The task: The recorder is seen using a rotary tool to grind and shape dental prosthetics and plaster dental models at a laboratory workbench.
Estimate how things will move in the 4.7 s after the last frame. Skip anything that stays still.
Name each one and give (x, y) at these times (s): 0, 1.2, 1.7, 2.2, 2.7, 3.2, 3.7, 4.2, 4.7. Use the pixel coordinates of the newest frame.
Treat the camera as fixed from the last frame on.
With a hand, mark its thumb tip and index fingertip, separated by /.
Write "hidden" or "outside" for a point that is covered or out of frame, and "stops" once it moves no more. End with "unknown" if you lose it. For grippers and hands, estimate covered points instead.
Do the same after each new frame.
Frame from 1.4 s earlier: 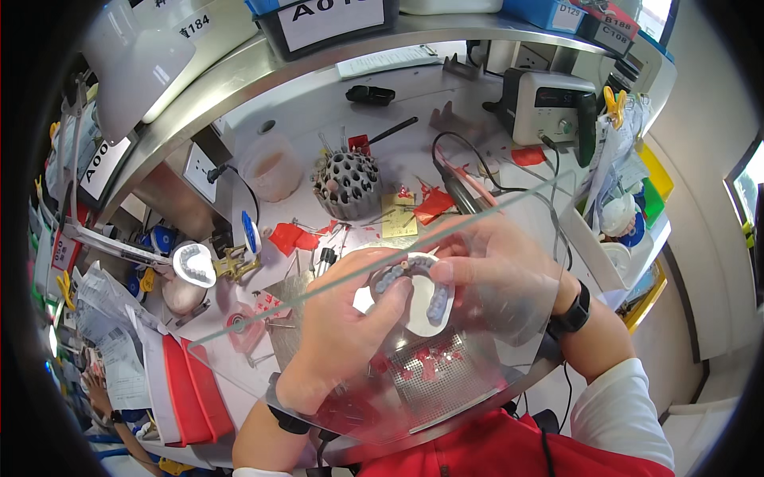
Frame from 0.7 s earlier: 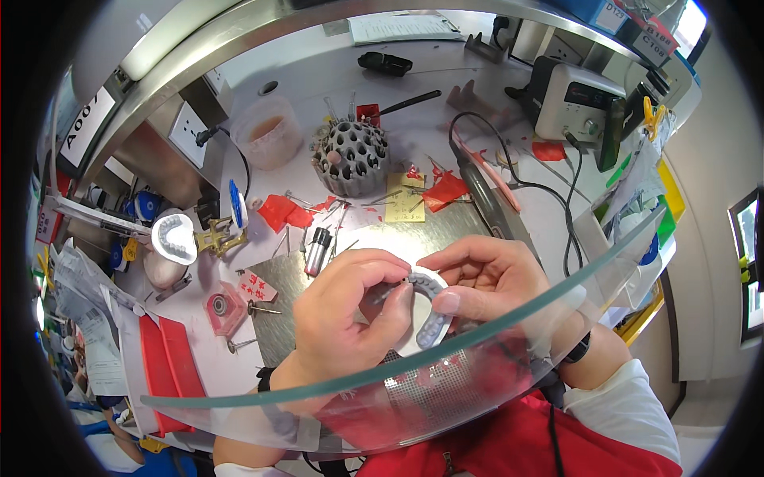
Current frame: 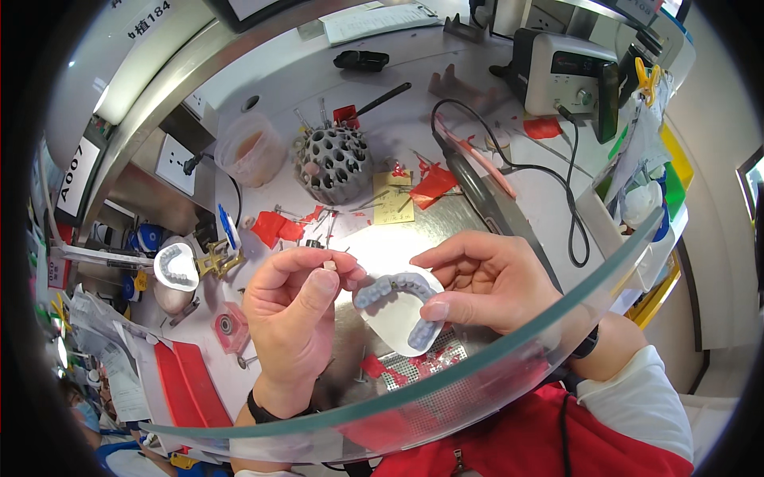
gray dental arch model on white base: (401, 309) (412, 317) (412, 317) (411, 317) (411, 316) (408, 298) (419, 296) stops
small tooth crown: (330, 265) (328, 287) (329, 282) (332, 285) (335, 278) (330, 278) (345, 279) (379, 280) (394, 282)
dark gray rotary handpiece: (479, 196) (479, 196) (479, 196) (479, 196) (479, 196) (479, 196) (480, 194) (560, 223) (538, 302)
left hand: (324, 279)/(322, 255) (313, 302)/(318, 269) (317, 296)/(321, 267) (320, 300)/(323, 270) (322, 289)/(324, 268) (308, 284)/(319, 265) (328, 282)/(334, 265) (363, 288)/(371, 270) (377, 291)/(386, 273)
right hand: (429, 310)/(416, 267) (442, 312)/(425, 271) (442, 308)/(424, 269) (439, 307)/(425, 271) (438, 307)/(424, 271) (433, 291)/(425, 268) (497, 238)/(510, 216) (456, 274)/(452, 237) (448, 313)/(436, 278)

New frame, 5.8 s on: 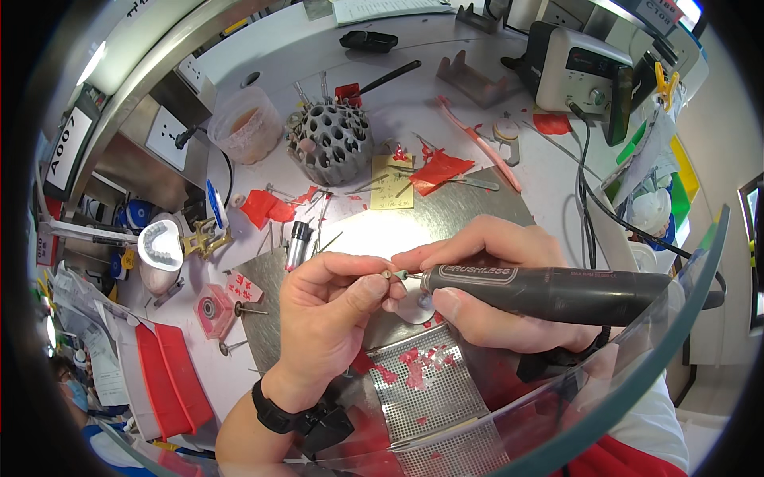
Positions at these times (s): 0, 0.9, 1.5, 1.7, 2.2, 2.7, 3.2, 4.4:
small tooth crown: (388, 274) (356, 239) hidden hidden hidden hidden hidden hidden
dark gray rotary handpiece: (552, 292) (576, 236) (524, 156) (520, 162) (528, 165) (527, 146) (524, 163) (524, 163)
left hand: (375, 285)/(380, 262) (347, 250)/(350, 233) (399, 264)/(395, 253) (399, 269)/(397, 255) (414, 263)/(409, 252) (378, 267)/(370, 252) (348, 330)/(344, 322) (389, 246)/(391, 226)
right hand: (442, 303)/(435, 273) (477, 223)/(457, 196) (511, 179)/(530, 198) (515, 182)/(538, 195) (524, 183)/(554, 188) (524, 176)/(555, 178) (456, 221)/(478, 205) (417, 228)/(414, 237)

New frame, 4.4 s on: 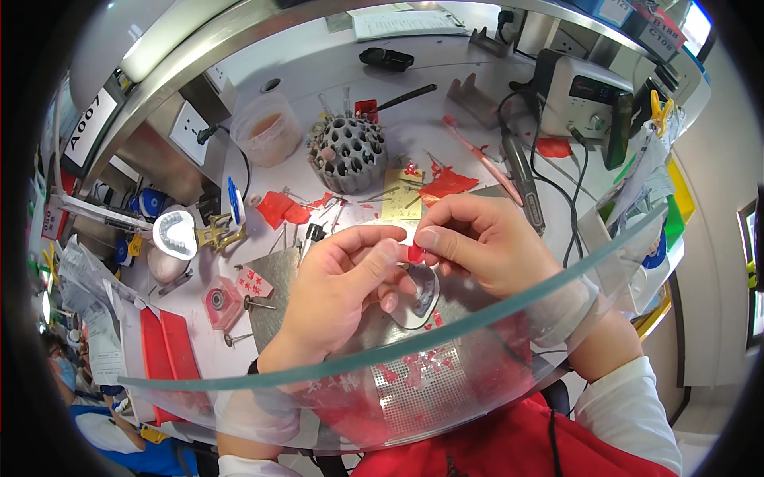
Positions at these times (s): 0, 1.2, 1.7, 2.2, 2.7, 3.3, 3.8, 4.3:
left hand: (397, 251)/(399, 233) (389, 243)/(386, 229) (405, 276)/(399, 267) (400, 270)/(394, 261) (410, 277)/(405, 265) (427, 271)/(421, 267) (428, 271)/(425, 263) (427, 279)/(421, 257)
right hand: (424, 235)/(420, 243) (425, 240)/(426, 241) (427, 256)/(437, 264) (426, 263)/(437, 273) (430, 267)/(441, 275) (440, 251)/(453, 258) (458, 219)/(469, 226) (446, 298)/(440, 269)

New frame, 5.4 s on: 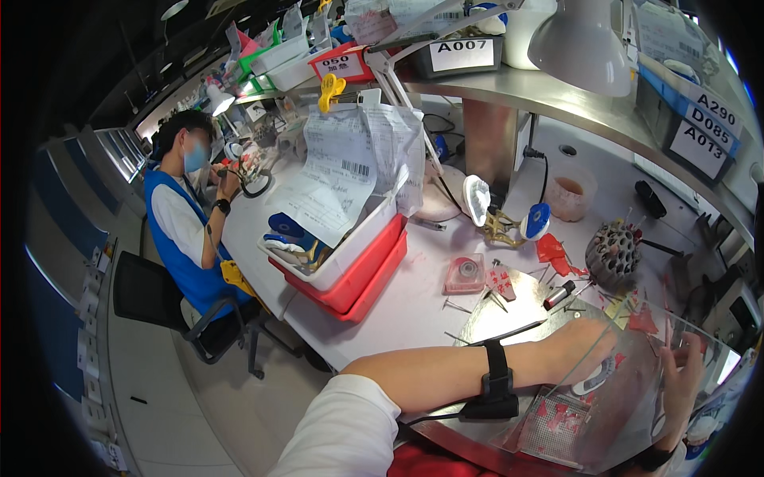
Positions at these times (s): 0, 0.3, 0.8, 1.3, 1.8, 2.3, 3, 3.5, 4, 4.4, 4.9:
small tooth crown: hidden hidden hidden (621, 361) (616, 366) (616, 367) (596, 333) (595, 349) stops
dark gray rotary handpiece: (676, 348) (674, 349) (708, 373) (691, 386) (682, 391) (682, 390) (684, 380) (663, 387) (667, 384) (650, 388) (658, 378)
left hand: (601, 360)/(602, 348) (618, 339)/(621, 332) (612, 344)/(619, 337) (613, 357)/(625, 354) (610, 362)/(622, 358) (611, 364)/(622, 359) (593, 332)/(597, 326) (587, 352)/(592, 344) (591, 355)/(593, 348) (583, 358)/(591, 346) (588, 346)/(592, 340)
right hand: (660, 359)/(675, 339) (665, 366)/(677, 366) (643, 377)/(655, 362) (628, 403)/(651, 363) (622, 403)/(638, 363) (624, 401)/(635, 373) (650, 354)/(651, 332) (623, 361)/(632, 338) (634, 353)/(642, 337) (625, 364)/(633, 342) (626, 358)/(637, 337)

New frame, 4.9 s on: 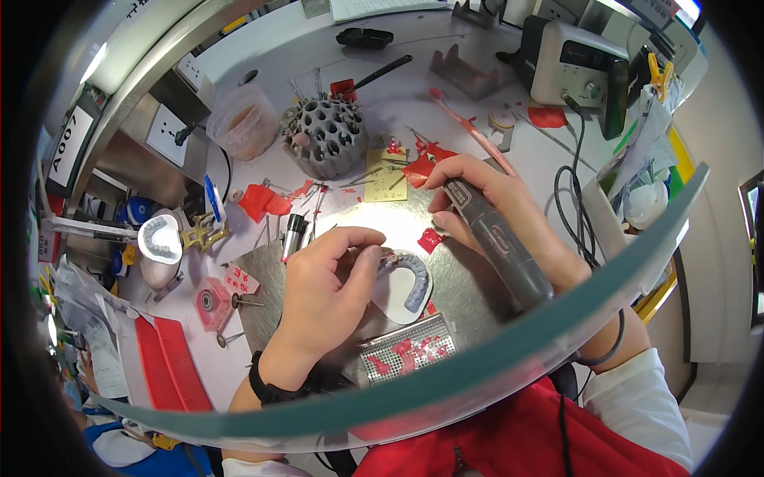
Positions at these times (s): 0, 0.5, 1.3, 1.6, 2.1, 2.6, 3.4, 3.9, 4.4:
dark gray rotary handpiece: (501, 244) (503, 248) (497, 260) (502, 285) (522, 251) (508, 247) (500, 238) (502, 244) (489, 259)
small piece of red articulating paper: (430, 240) (430, 240) (430, 240) (430, 240) (407, 231) (410, 239) (404, 244) (403, 244) (407, 253)
left hand: (378, 260)/(379, 247) (392, 270)/(391, 249) (358, 239)/(370, 228) (371, 260)/(373, 244) (390, 268)/(386, 254) (393, 266)/(391, 253) (396, 261)/(392, 252) (393, 268)/(394, 253) (395, 269)/(398, 253)
right hand: (446, 228)/(436, 195) (440, 230)/(431, 199) (448, 228)/(437, 199) (459, 257)/(436, 236) (433, 240)/(427, 208) (424, 244)/(424, 216) (416, 253)/(413, 223) (417, 250)/(412, 218) (427, 277)/(422, 224)

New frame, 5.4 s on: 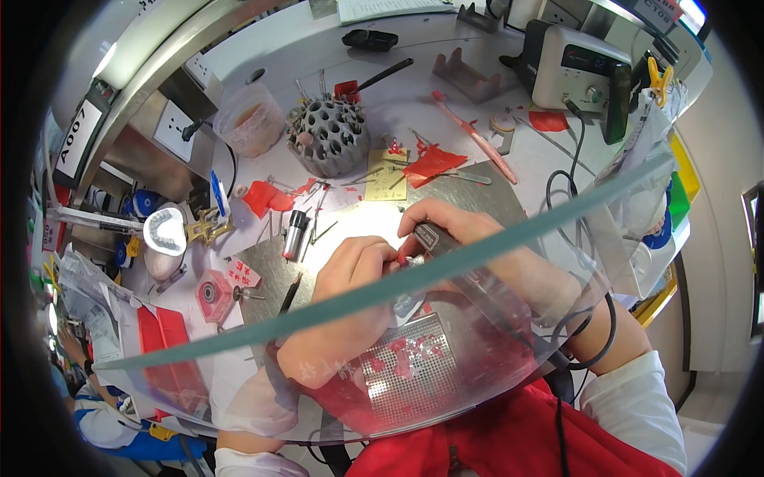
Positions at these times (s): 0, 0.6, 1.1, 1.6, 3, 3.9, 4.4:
small tooth crown: hidden (374, 244) (397, 276) (395, 282) (371, 243) hidden hidden
dark gray rotary handpiece: (477, 286) (530, 236) (530, 309) (528, 311) (541, 236) (544, 245) (463, 263)
small piece of red articulating paper: (401, 259) (395, 252) (389, 246) (389, 246) (389, 246) (389, 246) hidden
left hand: (391, 268)/(393, 256) (366, 254)/(370, 236) (379, 280)/(399, 260) (383, 286)/(404, 264) (365, 247)/(367, 234) (389, 272)/(392, 259) (455, 233)/(465, 218)
right hand: (417, 288)/(414, 235) (447, 240)/(442, 176) (455, 323)/(406, 257) (441, 331)/(421, 279) (457, 227)/(449, 194) (453, 232)/(442, 198) (440, 215)/(420, 171)

